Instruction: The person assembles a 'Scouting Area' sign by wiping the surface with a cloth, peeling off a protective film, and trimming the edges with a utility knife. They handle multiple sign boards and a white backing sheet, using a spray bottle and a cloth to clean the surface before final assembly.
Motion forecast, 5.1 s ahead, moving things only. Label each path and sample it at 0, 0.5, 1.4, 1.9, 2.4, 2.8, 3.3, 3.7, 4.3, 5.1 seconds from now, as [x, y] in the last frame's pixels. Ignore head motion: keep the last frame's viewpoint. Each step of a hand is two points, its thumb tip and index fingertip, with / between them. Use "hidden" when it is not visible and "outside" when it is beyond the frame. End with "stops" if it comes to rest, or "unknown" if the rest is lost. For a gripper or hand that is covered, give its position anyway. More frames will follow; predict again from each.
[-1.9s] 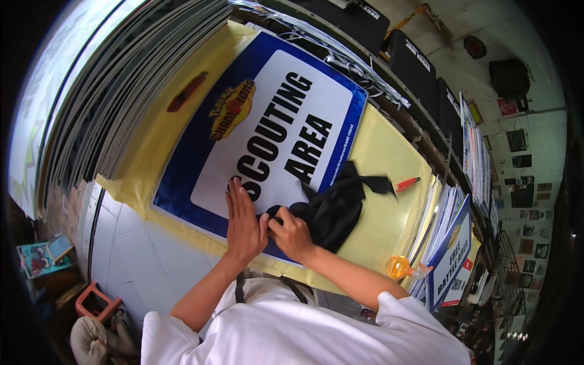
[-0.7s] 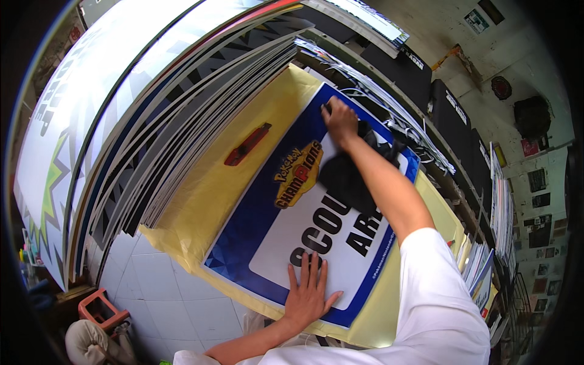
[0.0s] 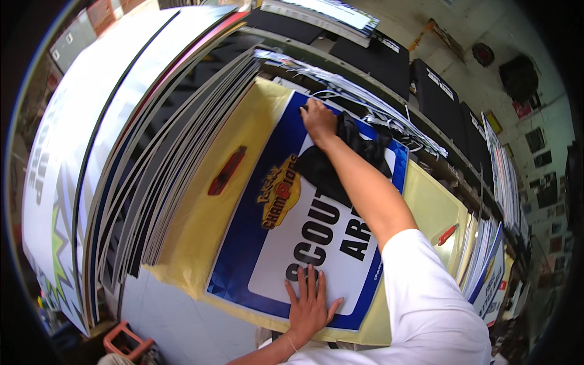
black cloth: [338, 164] [404, 193] [377, 294] [348, 298] [337, 296] [311, 288] [306, 274] [339, 260] [383, 209] [405, 211]
left hand: [339, 300]/[317, 275] [332, 299]/[308, 274] [290, 299]/[271, 265] [222, 262]/[202, 237] [178, 299]/[174, 252] [179, 311]/[166, 266] [186, 300]/[168, 265] [217, 260]/[188, 248] [215, 263]/[194, 247] [214, 262]/[188, 248]
right hand: [296, 112]/[306, 110] [397, 143]/[402, 144] [313, 307]/[319, 304] [262, 299]/[263, 289] [247, 290]/[248, 284] [227, 272]/[225, 264] [265, 189]/[272, 183] [278, 250]/[283, 246] [331, 177]/[337, 177] [376, 158]/[385, 159]

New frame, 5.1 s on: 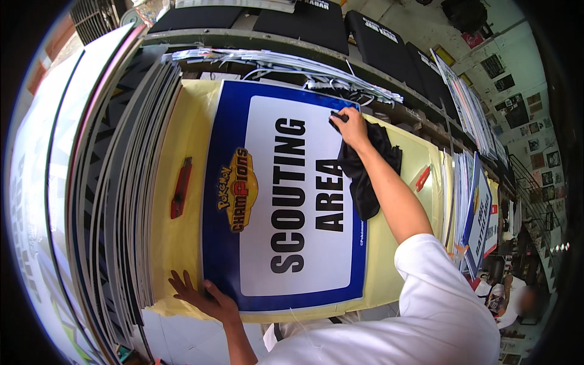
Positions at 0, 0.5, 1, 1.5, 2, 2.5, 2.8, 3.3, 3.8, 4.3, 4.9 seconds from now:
black cloth: [372, 166] [348, 177] [359, 160] [339, 140] [265, 219] [332, 188] [334, 190] [327, 200] [303, 203] [337, 160] [320, 238]
left hand: [203, 281]/[175, 276] [202, 281]/[178, 275] [205, 278]/[180, 274] [207, 281]/[176, 277] [186, 307]/[169, 279] [192, 294]/[173, 274] [195, 294]/[175, 274] [197, 290]/[176, 274] [198, 288]/[177, 271] [191, 284]/[173, 266] [190, 284]/[172, 268]
right hand: [328, 121]/[337, 119] [269, 172]/[276, 167] [291, 127]/[299, 126] [263, 91]/[272, 89] [227, 297]/[219, 291] [253, 211]/[258, 206] [252, 208]/[256, 203] [251, 221]/[256, 215] [220, 228]/[222, 222] [344, 91]/[335, 85] [310, 264]/[306, 240]

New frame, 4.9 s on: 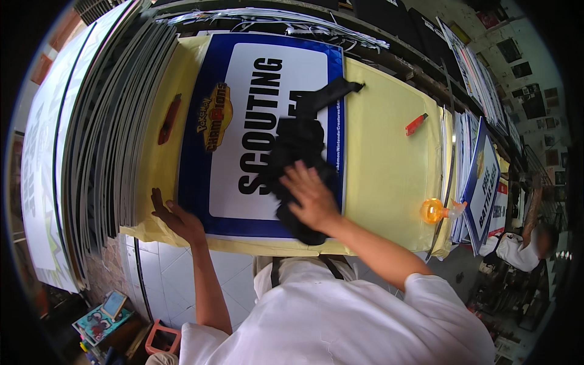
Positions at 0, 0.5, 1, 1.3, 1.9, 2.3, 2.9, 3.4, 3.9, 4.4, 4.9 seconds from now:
black cloth: [299, 169] [305, 175] [246, 201] [275, 157] [333, 69] [256, 72] [276, 104] [354, 106] [349, 169] [353, 176] [353, 176]
left hand: [167, 201]/[156, 189] [165, 203]/[154, 189] [167, 199]/[155, 187] [166, 197]/[155, 186] [173, 200]/[162, 188] [173, 200]/[159, 189] [174, 202]/[160, 192] [176, 198]/[162, 189] [168, 183]/[157, 178] [207, 165]/[197, 157] [210, 211]/[198, 205]
right hand: [289, 196]/[285, 170] [292, 190]/[292, 163] [250, 235]/[234, 221] [269, 157]/[271, 116] [312, 67]/[317, 53] [252, 89]/[251, 73] [275, 123]/[272, 106] [336, 130]/[341, 114] [361, 201]/[369, 193] [482, 170]/[475, 167] [432, 161]/[435, 163]

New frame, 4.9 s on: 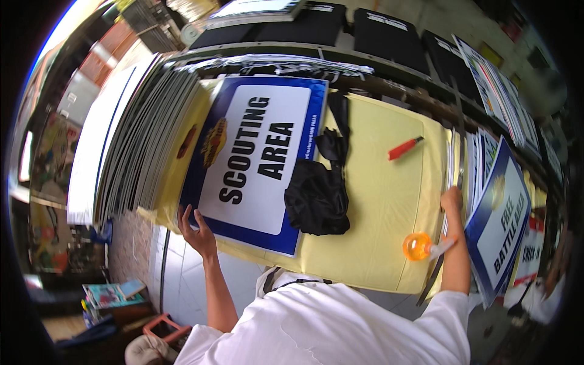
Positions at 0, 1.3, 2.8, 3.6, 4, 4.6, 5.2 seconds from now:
thin metal needle with ring end: hidden [293, 121] [261, 119] [259, 121] [260, 121] [260, 121] [278, 105]
left hand: [197, 210]/[191, 205] [222, 201]/[217, 194] [230, 203]/[222, 196] stops
right hand: [444, 192]/[449, 194] [316, 125]/[309, 123] [273, 117]/[275, 117] [270, 119]/[274, 119] [270, 119]/[275, 119] [271, 120]/[274, 120] [293, 103]/[296, 102]

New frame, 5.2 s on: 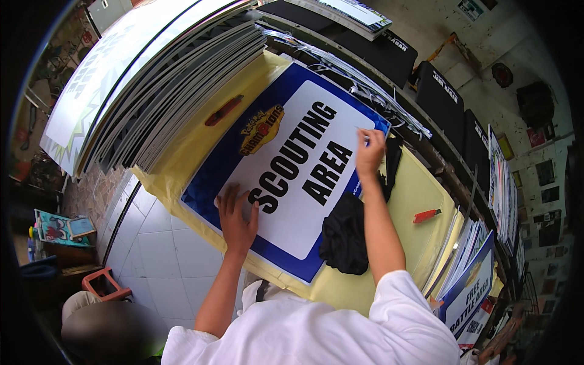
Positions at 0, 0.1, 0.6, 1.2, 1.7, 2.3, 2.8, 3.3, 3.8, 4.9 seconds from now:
thin metal needle with ring end: [357, 130] [387, 150] [406, 210] stops
right hand: [360, 130]/[362, 131] [389, 152]/[390, 150] [340, 157]/[342, 138] [327, 147]/[321, 131] [328, 150]/[318, 134] [326, 158]/[310, 140] [316, 160]/[304, 140] [357, 130]/[350, 117] [341, 118]/[334, 104] [334, 141]/[313, 126]

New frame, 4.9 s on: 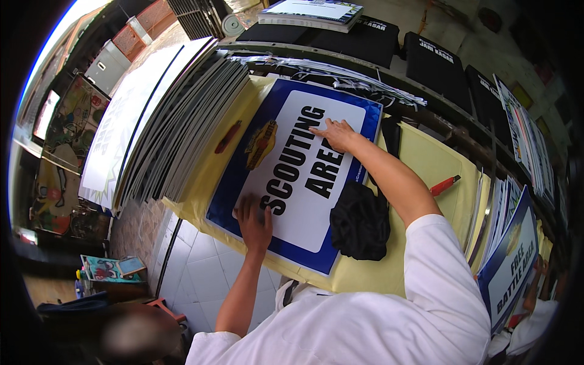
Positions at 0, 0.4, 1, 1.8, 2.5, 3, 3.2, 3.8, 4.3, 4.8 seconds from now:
blue and white Scouting Area sign: [291, 163] [291, 163] [291, 163] [291, 163] [291, 163] [291, 163] [291, 163] [287, 158] [287, 155] [248, 135]
black cloth: [360, 221] [360, 221] [360, 221] [360, 221] [360, 221] [359, 220] [368, 227] [408, 235] [420, 227] [431, 209]
left hand: [267, 208]/[259, 199] [269, 208]/[260, 199] [269, 207]/[260, 198] [270, 209]/[260, 199] [276, 212]/[259, 201] [264, 208]/[250, 197] [241, 192]/[221, 184] [226, 181]/[208, 189] [219, 184]/[209, 188] [133, 171]/[125, 156]
right hand: [332, 138]/[310, 130] [331, 146]/[310, 138] [332, 146]/[314, 126] [332, 147]/[310, 136] [307, 152]/[317, 140] [320, 204]/[329, 187] [379, 224]/[391, 215] [375, 242]/[394, 227] [400, 233]/[412, 222] [452, 203]/[465, 198]

